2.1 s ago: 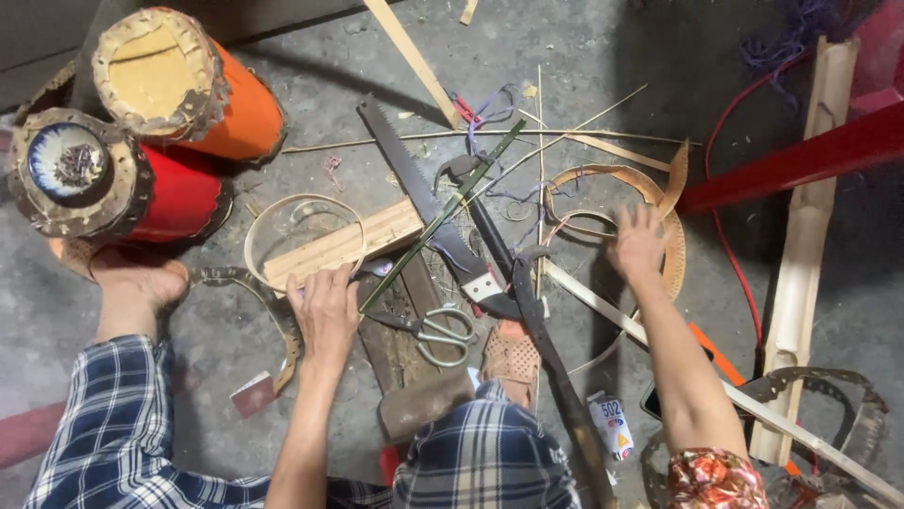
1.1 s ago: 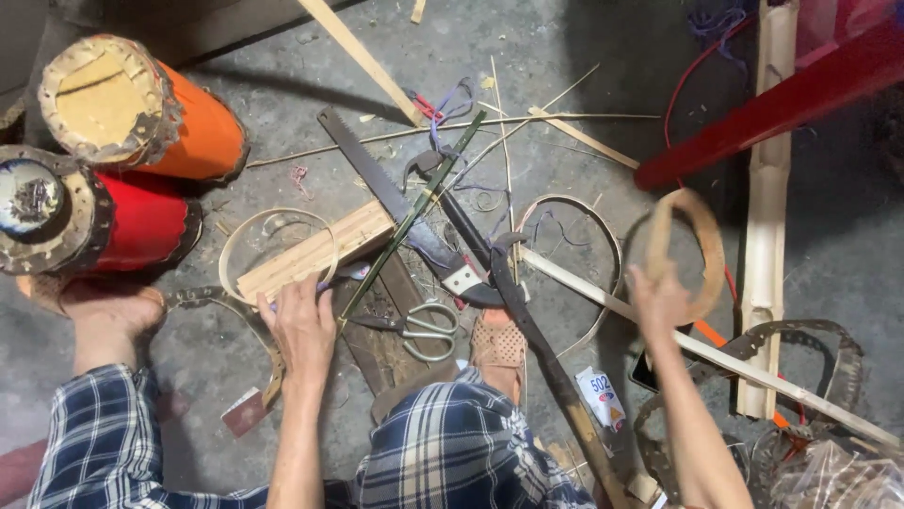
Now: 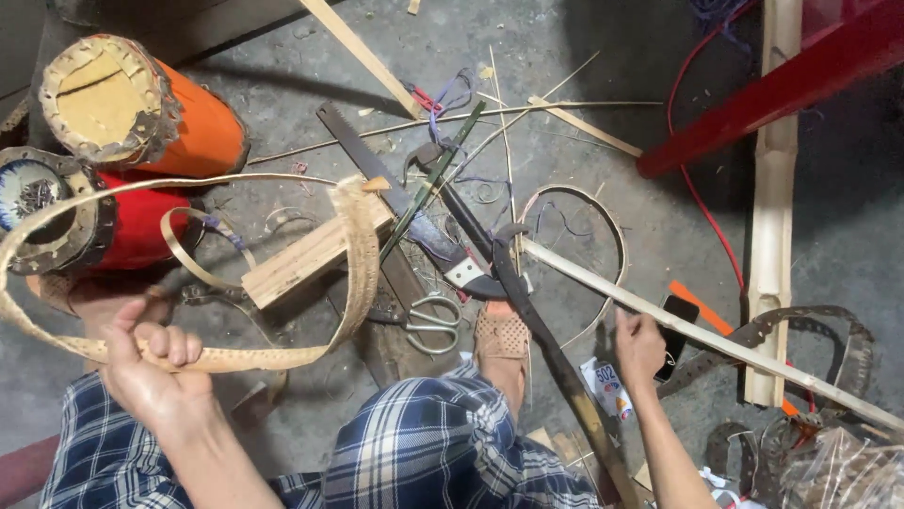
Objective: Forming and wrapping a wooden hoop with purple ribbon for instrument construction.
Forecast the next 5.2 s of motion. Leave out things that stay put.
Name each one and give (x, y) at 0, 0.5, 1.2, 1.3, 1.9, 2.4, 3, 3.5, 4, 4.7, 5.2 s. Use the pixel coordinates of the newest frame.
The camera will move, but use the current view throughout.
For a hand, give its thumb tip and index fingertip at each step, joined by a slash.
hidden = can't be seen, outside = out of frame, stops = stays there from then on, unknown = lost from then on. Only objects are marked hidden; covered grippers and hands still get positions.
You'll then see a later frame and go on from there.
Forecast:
green-backed bamboo strip: (429, 187) (429, 187) (429, 187) (429, 187) (429, 187) (429, 187) (429, 187) (429, 187) (421, 207) (357, 188) (350, 171)
perforated tan hide strip: (198, 359) (194, 365) (347, 192) (414, 214) (441, 218) (833, 357) (652, 308) stops
large bamboo hoop: (572, 262) (568, 263) (720, 170) (488, 185) (406, 244) (749, 336) (729, 389) stops
long-handled billhook knife: (548, 346) (548, 346) (548, 346) (548, 346) (548, 346) (548, 346) (514, 290) (602, 296) (598, 288) (547, 249) (547, 249)
long thin bamboo strips: (459, 116) (459, 116) (459, 116) (459, 116) (459, 116) (459, 116) (459, 116) (459, 116) (459, 116) (459, 116) (492, 120)
left hand: (123, 323)/(140, 311) (144, 315)/(174, 304) (354, 274)/(356, 257) (398, 273)/(405, 258) (429, 286)/(446, 251) (365, 283)/(372, 265) (313, 290)/(319, 278) (344, 294)/(343, 285) (378, 286)/(376, 287) (338, 321)/(342, 324) (332, 314)/(336, 317)
right hand: (617, 314)/(623, 334) (615, 272)/(623, 264) (605, 287)/(582, 292) (497, 308)/(491, 297) (473, 321)/(460, 295) (749, 394)/(754, 376) (556, 348)/(580, 332) (563, 322)/(581, 305) (587, 290)/(599, 274) (504, 151)/(479, 98) (529, 119)/(531, 124)

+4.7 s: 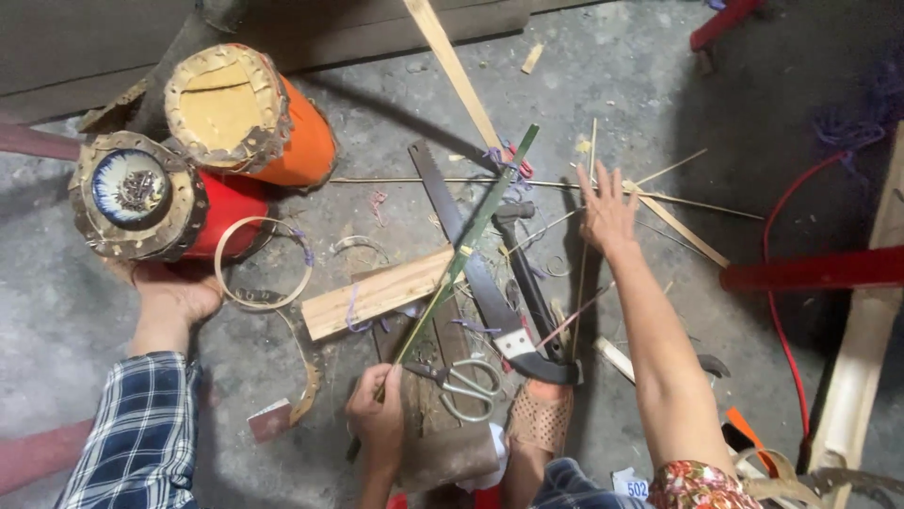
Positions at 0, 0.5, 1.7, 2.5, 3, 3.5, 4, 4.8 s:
green-backed bamboo strip: (460, 257) (459, 240) (474, 237) (517, 237) (548, 247) (537, 245) (534, 259) (669, 252)
long thin bamboo strips: (544, 184) (596, 200) (655, 134) (535, 168) (618, 365) (587, 335) stops
short flat bamboo strip: (681, 229) (681, 229) (681, 229) (681, 229) (681, 229) (681, 229) (617, 238) (602, 275)
left hand: (395, 370)/(397, 374) (390, 363)/(393, 366) (394, 360)/(402, 360) (407, 366)/(414, 372) (417, 368)/(423, 372) (411, 375)/(418, 377) (416, 374)/(422, 376) (265, 355)/(259, 330)
right hand: (591, 223)/(580, 167) (627, 199)/(627, 204) (725, 80)/(749, 109) (562, 195)/(557, 185) (626, 417)/(629, 432) (685, 263)/(721, 241) (581, 286)/(586, 282) (692, 273)/(679, 258)

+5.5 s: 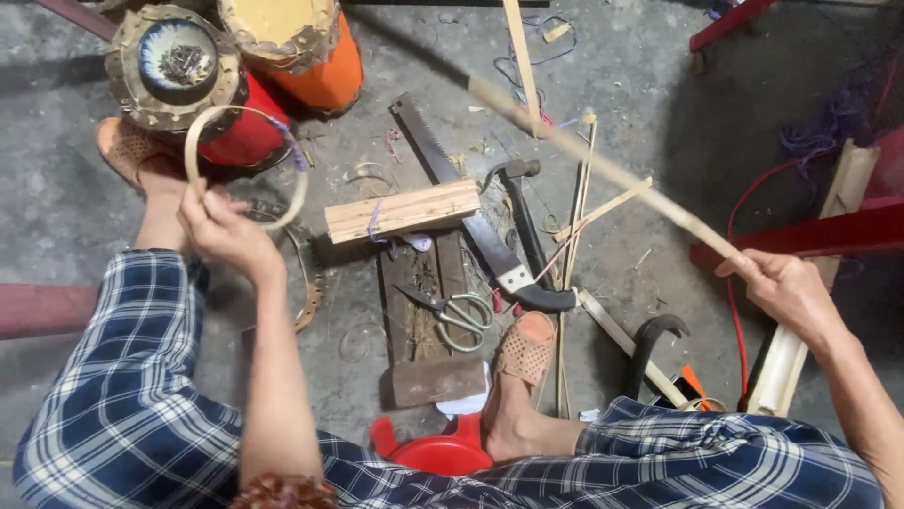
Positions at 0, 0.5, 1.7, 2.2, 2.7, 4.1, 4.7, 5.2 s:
small wooden hoop with purple ribbon: (246, 168) (413, 210) (525, 268) (503, 308) (507, 291) (488, 294) (486, 291) (410, 221)
green-backed bamboo strip: (607, 170) (492, 140) (608, 151) (332, 118) (644, 119) (599, 137) (572, 133) (585, 136)
left hand: (207, 198)/(206, 185) (375, 243)/(381, 235) (473, 308)/(458, 273) (443, 252)/(474, 259) (409, 257)/(446, 283) (395, 245)/(408, 303) (397, 254)/(416, 303) (340, 234)/(370, 254)
right hand: (740, 259)/(723, 274) (658, 239)/(642, 251) (557, 227)/(577, 229) (527, 273)/(542, 270) (605, 217)/(567, 243) (561, 228)/(552, 273) (544, 214)/(536, 254) (572, 211)/(542, 227)

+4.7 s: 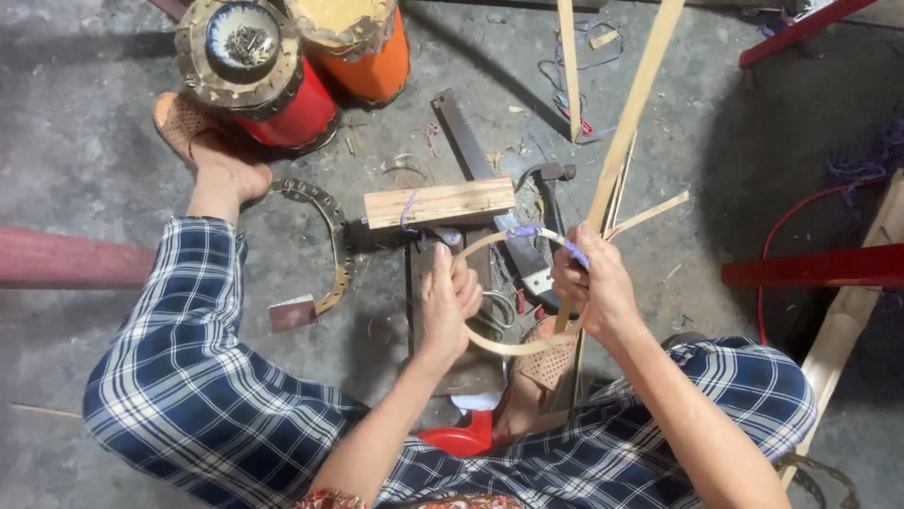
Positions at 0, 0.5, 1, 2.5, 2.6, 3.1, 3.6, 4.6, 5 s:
small wooden hoop with purple ribbon: (518, 290) (446, 216) stops
green-backed bamboo strip: (621, 141) (632, 147) (572, 142) (486, 304) (487, 314) (420, 268) (534, 253) (479, 386) (482, 380)
left hand: (435, 246)/(448, 295) (377, 224)/(404, 245) (373, 222)/(408, 233) (478, 262)/(495, 267) (486, 257)/(506, 251) (292, 211)/(305, 192) (270, 225)/(259, 203) (449, 294)/(466, 258) (466, 305)/(484, 260)
right hand: (585, 220)/(572, 259) (611, 220)/(578, 233) (587, 235)/(564, 251) (473, 224)/(470, 244) (500, 211)/(492, 235) (664, 284)/(644, 299) (689, 279)/(734, 255) (562, 324)/(513, 302) (546, 323)/(498, 302)

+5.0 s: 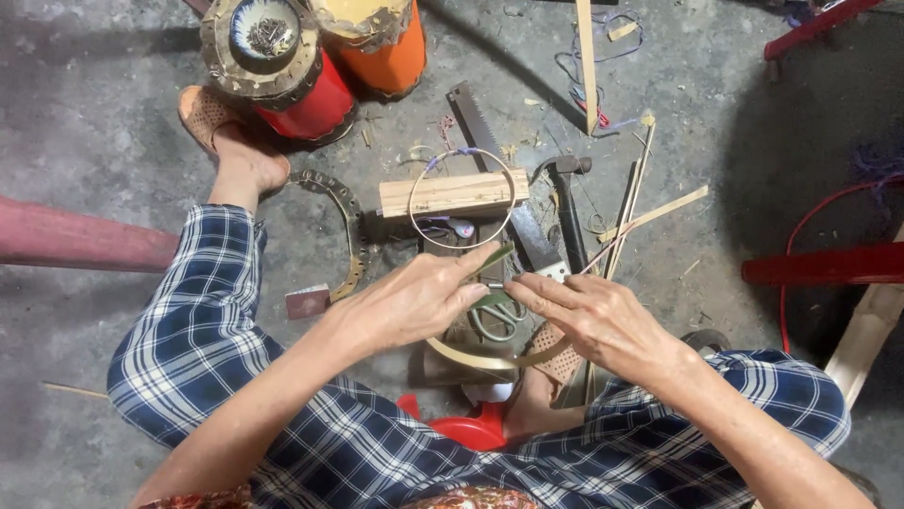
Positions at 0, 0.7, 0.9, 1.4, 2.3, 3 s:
green-backed bamboo strip: (492, 363) (500, 459) (500, 495) (486, 463) (485, 390) (469, 249)
left hand: (476, 286)/(495, 243) (491, 367)/(503, 342) (476, 410)/(497, 369) (481, 364)/(486, 368) (494, 320)/(497, 307) (435, 201)/(430, 191)
right hand: (557, 308)/(509, 287) (555, 381)/(494, 359) (561, 399)/(489, 391) (540, 356)/(518, 336) (532, 282)/(519, 282) (484, 160)/(484, 164)

